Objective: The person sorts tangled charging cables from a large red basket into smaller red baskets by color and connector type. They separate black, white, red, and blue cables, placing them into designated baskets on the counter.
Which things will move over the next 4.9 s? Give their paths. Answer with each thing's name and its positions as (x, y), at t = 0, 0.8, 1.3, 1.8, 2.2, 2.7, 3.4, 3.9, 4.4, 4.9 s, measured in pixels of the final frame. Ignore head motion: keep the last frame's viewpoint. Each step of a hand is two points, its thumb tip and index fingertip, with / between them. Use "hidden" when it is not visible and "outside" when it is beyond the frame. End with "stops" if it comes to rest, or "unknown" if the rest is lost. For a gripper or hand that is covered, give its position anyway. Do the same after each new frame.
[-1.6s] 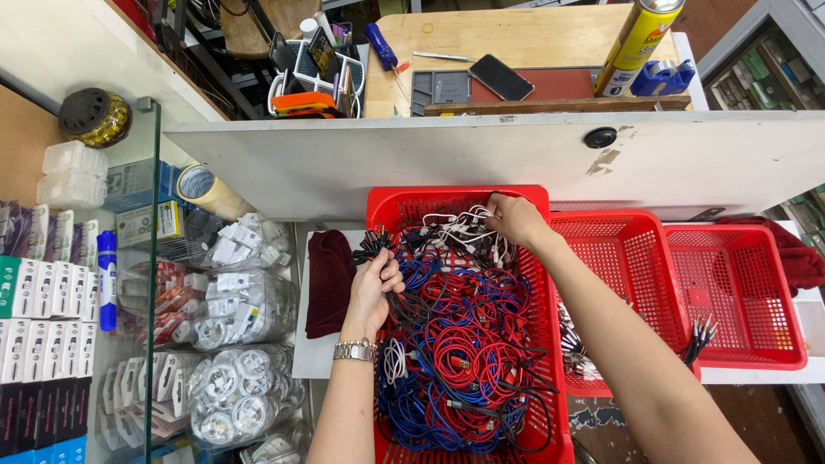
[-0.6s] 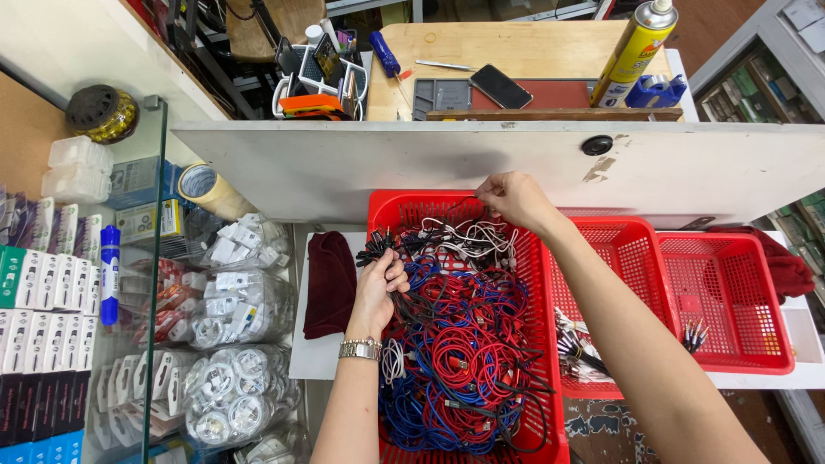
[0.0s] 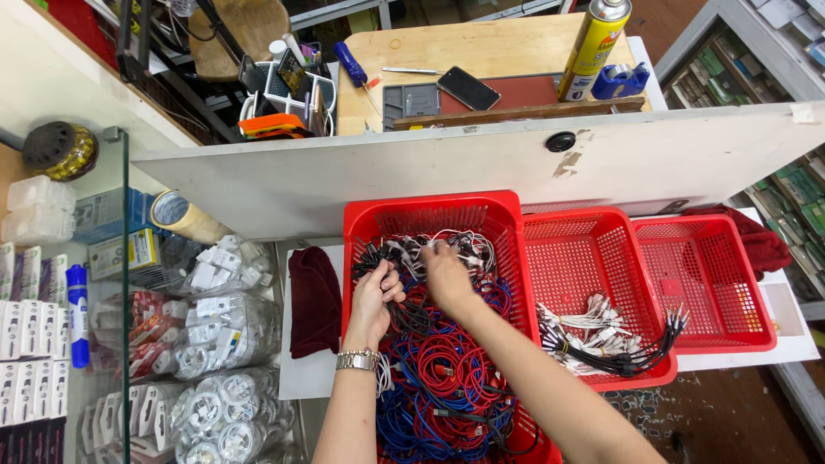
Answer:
thick bundle of black cables: (379, 278) (374, 278) (382, 281) (369, 280) (369, 286) (392, 274) (567, 305) (693, 305) (724, 305) (718, 299)
left hand: (384, 260)/(393, 270) (377, 264)/(384, 273) (386, 265)/(394, 274) (366, 263)/(374, 272) (368, 266)/(375, 275) (391, 258)/(401, 269) (594, 297)/(588, 313) (710, 286)/(716, 305) (744, 279)/(744, 294) (738, 278)/(737, 292)
right hand: (437, 272)/(427, 254) (436, 300)/(430, 283) (437, 275)/(456, 251) (445, 236)/(448, 231) (463, 244)/(470, 239) (456, 242)/(458, 230) (572, 270)/(560, 250) (709, 257)/(697, 257) (744, 315)/(749, 309) (760, 311)/(767, 309)

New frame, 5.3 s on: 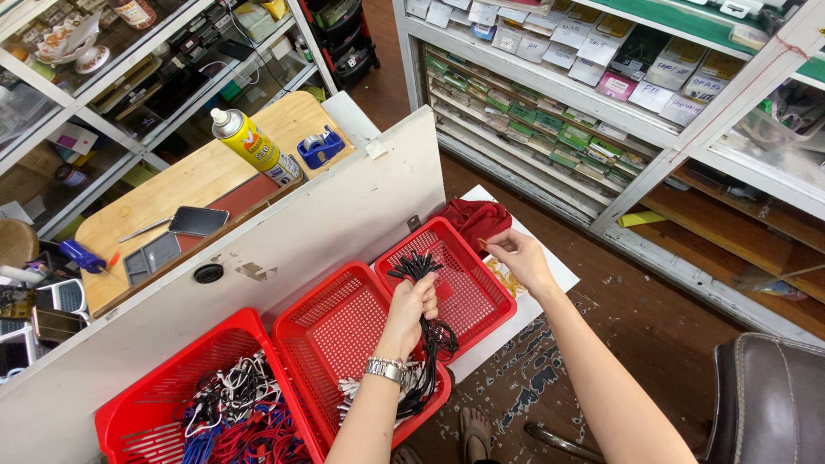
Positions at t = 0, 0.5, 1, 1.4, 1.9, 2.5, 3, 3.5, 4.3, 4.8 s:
thick bundle of black cables: (424, 299) (331, 346) (295, 412) (311, 410) (276, 397) (273, 388) (292, 401) (323, 411) (302, 381) (273, 367)
yellow rubber band: (486, 254) (357, 321) (291, 394) (302, 383) (315, 371) (334, 352) (320, 388) hidden hidden (276, 377)
left hand: (432, 272)/(424, 288) (348, 317)/(348, 333) (318, 400)/(311, 396) (325, 411)/(325, 406) (291, 362)/(296, 377) (290, 365)/(303, 366) (313, 388)/(318, 383) (337, 404)/(337, 390) (332, 369)/(335, 376) (296, 334)/(299, 346)
right hand: (488, 249)/(488, 246) (381, 302)/(380, 316) (312, 413)/(274, 364) (316, 436)/(323, 392) (332, 378)/(340, 386) (365, 347)/(344, 327) (320, 377)/(313, 341) (315, 393)/(315, 366) (305, 392)/(304, 364) (291, 390)/(295, 389)

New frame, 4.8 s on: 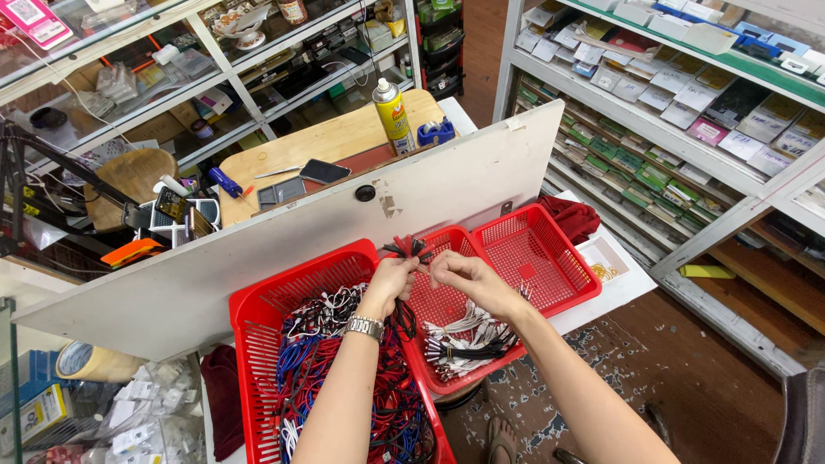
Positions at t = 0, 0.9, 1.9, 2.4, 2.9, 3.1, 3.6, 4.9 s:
thick bundle of black cables: (404, 273) (430, 269) (468, 294) (479, 330) (472, 319) stops
small bunch of black cables: hidden hidden hidden hidden hidden hidden (283, 275) (249, 335)
left hand: (416, 259)/(416, 270) (430, 279)/(431, 284) (451, 325)/(442, 305) (474, 350)/(459, 316) (298, 330)/(299, 327) (290, 335)/(293, 333) (272, 299)/(297, 288) (232, 334)/(243, 319)
right hand: (437, 276)/(433, 282) (450, 260)/(433, 245) (478, 268)/(480, 261) (499, 309)/(485, 292) (344, 297)/(341, 289) (340, 294)/(333, 290) (300, 275)/(288, 268) (365, 283)/(360, 279)

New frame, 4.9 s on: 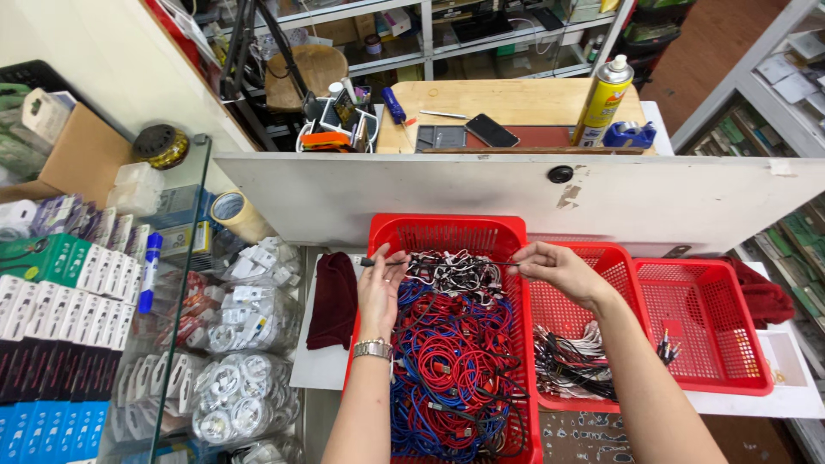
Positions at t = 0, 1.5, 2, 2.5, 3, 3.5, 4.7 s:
small bunch of black cables: (389, 262) (396, 275) (426, 246) (431, 254) (431, 242) (409, 250) (375, 255)
left hand: (378, 254)/(389, 244) (388, 266)/(400, 269) (428, 252)/(446, 245) (425, 252)/(443, 241) (427, 229)/(447, 232) (374, 217)/(384, 224) (373, 244)/(382, 244)
right hand: (523, 268)/(516, 260) (467, 239)/(464, 237) (467, 218)/(463, 224) (442, 257)/(448, 253) (439, 260)/(433, 260) (455, 272)/(462, 294) (468, 264)/(472, 262)

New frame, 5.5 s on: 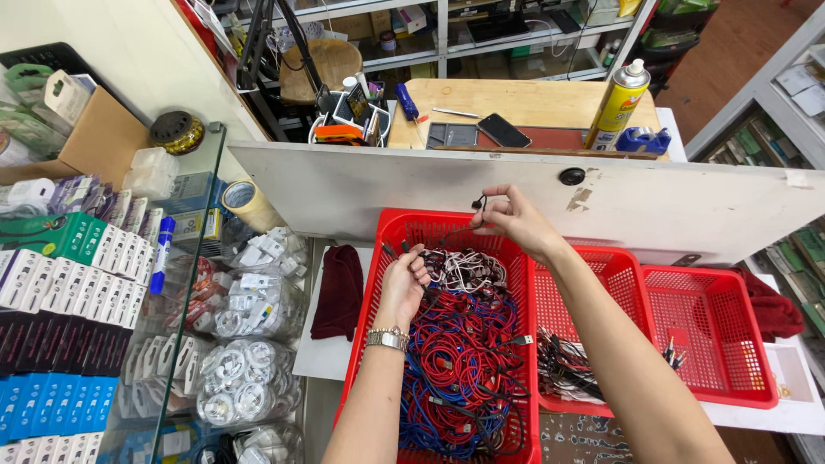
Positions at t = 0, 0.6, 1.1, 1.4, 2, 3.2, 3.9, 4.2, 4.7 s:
small bunch of black cables: (407, 259) (422, 255) (442, 262) (446, 255) (398, 261) (420, 274) (354, 250) (373, 245) (406, 265)
left hand: (413, 251)/(423, 248) (424, 249)/(434, 246) (449, 255)/(461, 269) (447, 261)/(459, 261) (400, 260)/(416, 259) (419, 266)/(433, 269) (349, 237)/(365, 238) (374, 238)/(388, 241) (404, 253)/(421, 252)
right hand: (489, 213)/(486, 197) (471, 280)/(473, 267) (477, 259)/(475, 244) (442, 256)/(437, 247) (491, 261)/(489, 262) (475, 198)/(466, 203) (490, 310)/(500, 321) (464, 271)/(456, 267) (459, 228)/(452, 221)

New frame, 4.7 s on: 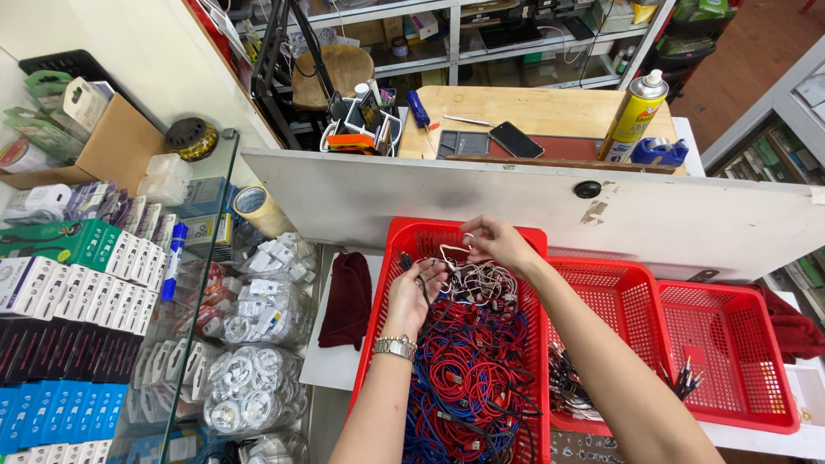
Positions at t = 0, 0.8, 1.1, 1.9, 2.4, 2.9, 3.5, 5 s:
small bunch of black cables: (416, 275) (367, 253) (367, 244) (403, 265) (448, 242) (446, 253) (380, 252) (448, 248)
short wavy white cable: (451, 250) (479, 286) (439, 336) (475, 331) stops
short white cable: hidden hidden hidden (467, 251) (470, 240) (464, 261) (404, 264) (457, 267)
left hand: (414, 262)/(432, 262) (363, 242)/(377, 237) (362, 230)/(376, 225) (402, 256)/(415, 255) (454, 237)/(473, 232) (450, 245)/(467, 243) (378, 239)/(384, 249) (458, 246)/(468, 250)
right hand: (471, 239)/(464, 232) (503, 297)/(484, 288) (485, 352)/(468, 352) (472, 255)/(469, 254) (474, 246)/(468, 236) (461, 268)/(462, 255) (476, 264)/(474, 269) (476, 272)/(483, 270)

